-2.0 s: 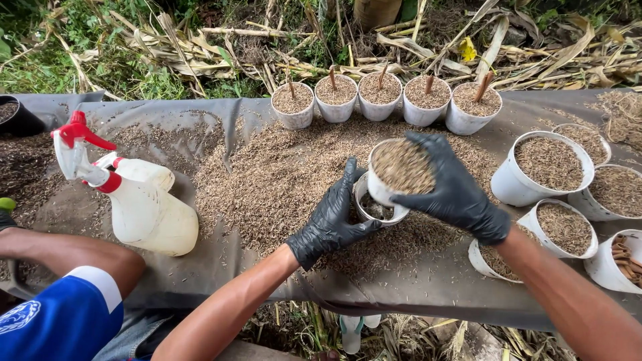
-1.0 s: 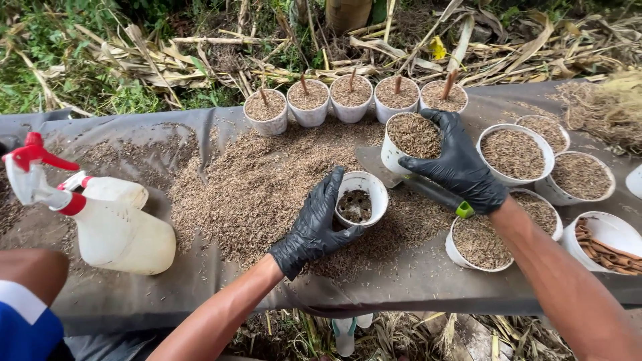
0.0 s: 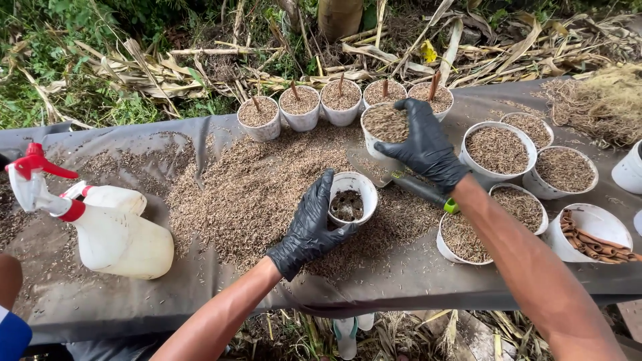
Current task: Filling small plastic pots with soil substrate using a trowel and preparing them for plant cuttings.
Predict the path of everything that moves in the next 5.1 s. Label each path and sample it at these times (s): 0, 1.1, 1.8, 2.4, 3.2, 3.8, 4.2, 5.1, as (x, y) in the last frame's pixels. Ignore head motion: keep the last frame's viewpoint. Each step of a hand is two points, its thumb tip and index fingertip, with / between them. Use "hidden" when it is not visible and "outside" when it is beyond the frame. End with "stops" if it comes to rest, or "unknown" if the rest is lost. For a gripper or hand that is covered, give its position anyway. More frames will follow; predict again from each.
white plastic pot: (386, 130) (408, 130) (379, 154) (391, 152) (379, 161) (372, 161) (370, 162) (366, 166)
left hand: (359, 223)/(332, 165) (362, 223)/(337, 167) (384, 188)/(359, 125) (383, 164)/(380, 116) (385, 190)/(360, 116) (374, 196)/(348, 137) (370, 194)/(344, 139) (375, 198)/(341, 137)
right hand: (375, 148)/(394, 106) (394, 147)/(418, 99) (368, 185)/(376, 114) (376, 180)/(386, 109) (375, 193)/(380, 129) (367, 189)/(380, 122) (369, 191)/(369, 133) (359, 209)/(352, 150)

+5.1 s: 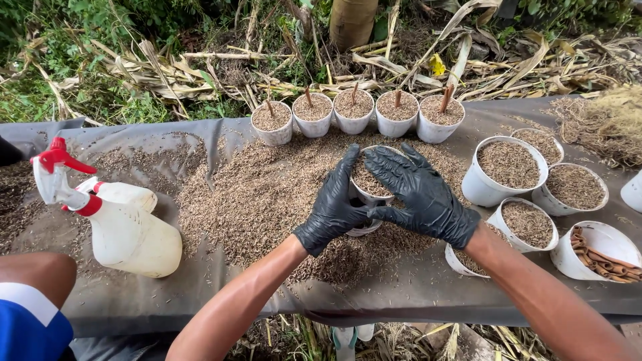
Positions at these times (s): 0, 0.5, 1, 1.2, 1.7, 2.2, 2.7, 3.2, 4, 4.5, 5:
white plastic pot: (376, 175) (375, 175) (373, 177) (375, 176) (384, 173) (473, 111) (553, 125) (552, 130) (558, 133) stops
white plastic pot: (364, 221) (364, 221) (364, 221) (364, 221) (364, 212) (363, 208) (364, 208) (365, 208) (353, 201) (365, 209) (365, 209)
metal trowel with black and green handle: (410, 188) (410, 188) (410, 188) (410, 188) (410, 188) (410, 188) (410, 188) (410, 188) (407, 186) (419, 175) (411, 166)
left hand: (383, 207)/(352, 146) (379, 204)/(350, 146) (383, 210)/(354, 149) (384, 213)/(355, 150) (378, 216)/(350, 154) (376, 232)/(361, 167) (374, 235)/(361, 169) (377, 236)/(362, 171) (372, 225)/(353, 159) (352, 195)/(336, 150) (339, 207)/(321, 158)
right hand: (367, 217)/(363, 159) (363, 219)/(356, 168) (363, 220)/(356, 166) (367, 214)/(376, 141) (370, 203)/(385, 130) (456, 131)/(487, 80) (527, 125)/(597, 93) (526, 140)/(591, 105) (401, 213)/(410, 189) (426, 179)/(440, 176) (418, 163)/(440, 167)

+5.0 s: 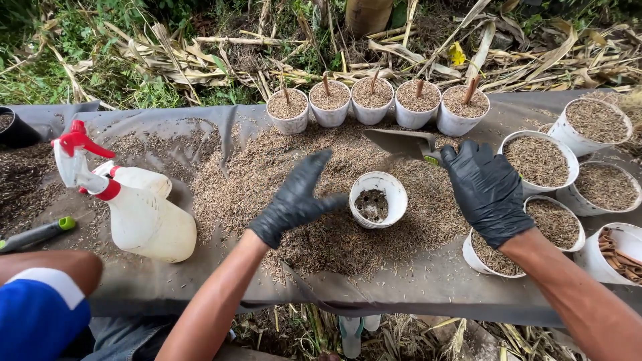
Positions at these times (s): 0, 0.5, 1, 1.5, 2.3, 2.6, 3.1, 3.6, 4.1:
white plastic pot: (378, 200) (347, 152) (304, 124) (329, 132) (349, 147) (348, 148) (348, 148) (348, 148) (363, 151)
metal trowel with black and green handle: (429, 156) (433, 161) (378, 183) (419, 176) (447, 185) (417, 200) (375, 205) (426, 183) (420, 132)
left hand: (352, 197)/(335, 146) (367, 177)/(329, 119) (327, 144)/(270, 99) (348, 155)/(304, 106) (358, 170)/(318, 114) (352, 205)/(321, 173) (364, 194)/(363, 164) (337, 165)/(327, 137) (359, 171)/(348, 136)
right hand: (436, 153)/(459, 159) (436, 162)/(454, 175) (379, 176)/(392, 186) (425, 173)/(447, 175) (469, 176)/(468, 179) (419, 198)/(432, 206) (388, 197)/(391, 217) (446, 174)/(450, 192) (428, 124)/(439, 138)

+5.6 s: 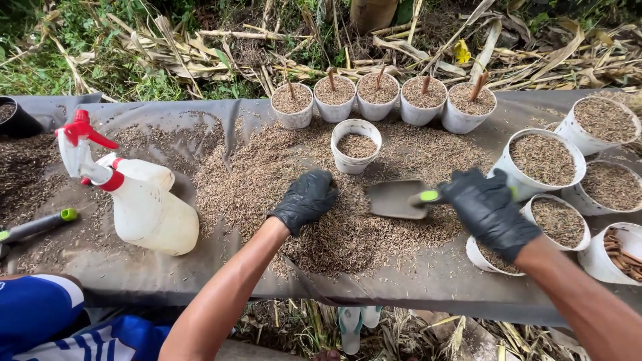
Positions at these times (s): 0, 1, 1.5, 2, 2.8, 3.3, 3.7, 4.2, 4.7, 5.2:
metal trowel with black and green handle: (428, 197) (474, 134) (413, 106) (473, 136) (388, 204) (403, 193) (439, 136) (440, 126) (452, 201) (401, 198)
left hand: (338, 192)/(332, 190) (344, 166)/(340, 132) (357, 170)/(348, 134) (326, 172)/(308, 140) (367, 183)/(364, 174) (318, 165)/(303, 167) (322, 156)/(315, 153) (329, 163)/(312, 149) (315, 170)/(299, 189) (329, 154)/(326, 157)
right hand: (440, 187)/(445, 189) (513, 136)/(502, 136) (420, 99)/(453, 51) (498, 117)/(511, 136) (402, 211)/(408, 206) (421, 209)/(412, 191) (461, 150)/(455, 136) (462, 125)/(466, 129) (467, 205)/(460, 201) (418, 206)/(418, 198)

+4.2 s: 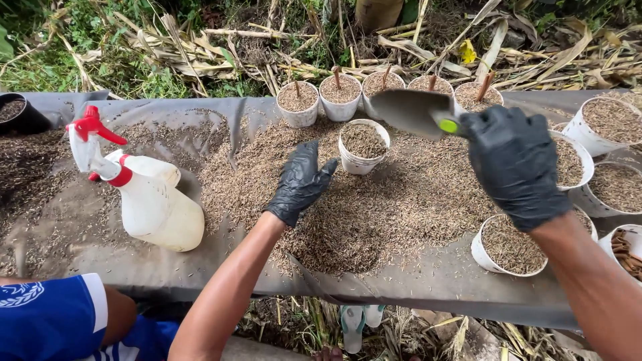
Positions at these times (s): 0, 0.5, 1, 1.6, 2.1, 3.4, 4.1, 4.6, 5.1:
white plastic pot: (363, 145) (363, 145) (363, 145) (363, 145) (367, 145) (359, 163) (355, 145) (359, 150) (364, 149)
metal trowel with black and green handle: (447, 124) (457, 199) (406, 197) (432, 115) (448, 161) (448, 141) (448, 165) (440, 171) (433, 177)
left hand: (335, 161)/(318, 148) (320, 168)/(304, 187) (336, 152)/(332, 155) (337, 159)/(332, 146) (383, 168)/(346, 111) (369, 173)/(359, 132) (360, 177)/(359, 122) (374, 180)/(350, 114) (387, 176)/(360, 109)
right hand: (469, 123)/(474, 127) (474, 204)/(466, 200) (424, 205)/(423, 197) (464, 104)/(471, 118) (455, 167)/(451, 159) (446, 153)/(462, 155) (397, 146)/(405, 129) (360, 174)/(364, 126) (367, 171)/(364, 119)

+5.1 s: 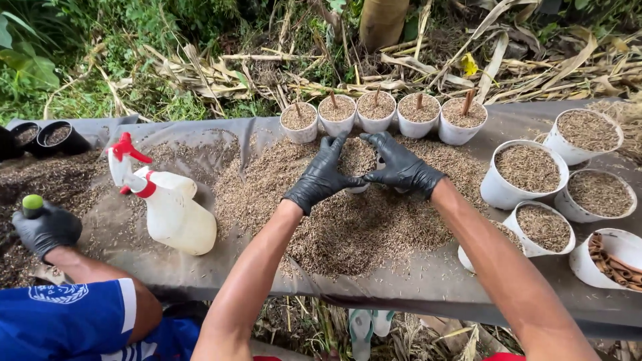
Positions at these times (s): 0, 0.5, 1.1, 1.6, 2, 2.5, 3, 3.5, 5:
white plastic pot: (356, 162) (357, 161) (352, 137) (358, 137) (360, 134) (367, 142) (372, 147) (375, 142) (626, 178)
white plastic pot: hidden hidden (351, 181) (351, 181) (351, 181) (351, 181) (351, 181) (351, 181) (358, 166)
left hand: (374, 187)/(350, 127) (375, 179)/(356, 124) (366, 153)/(337, 106) (373, 152)/(339, 104) (381, 148)/(344, 101) (379, 146)/(354, 102) (349, 128)/(353, 112) (368, 144)/(360, 118) (368, 190)/(351, 140)
right hand: (360, 183)/(357, 135) (363, 176)/(363, 136) (370, 146)/(401, 96) (385, 121)/(377, 106) (375, 144)/(384, 102) (352, 174)/(383, 99) (363, 173)/(384, 102) (362, 173)/(386, 100) (597, 191)/outside

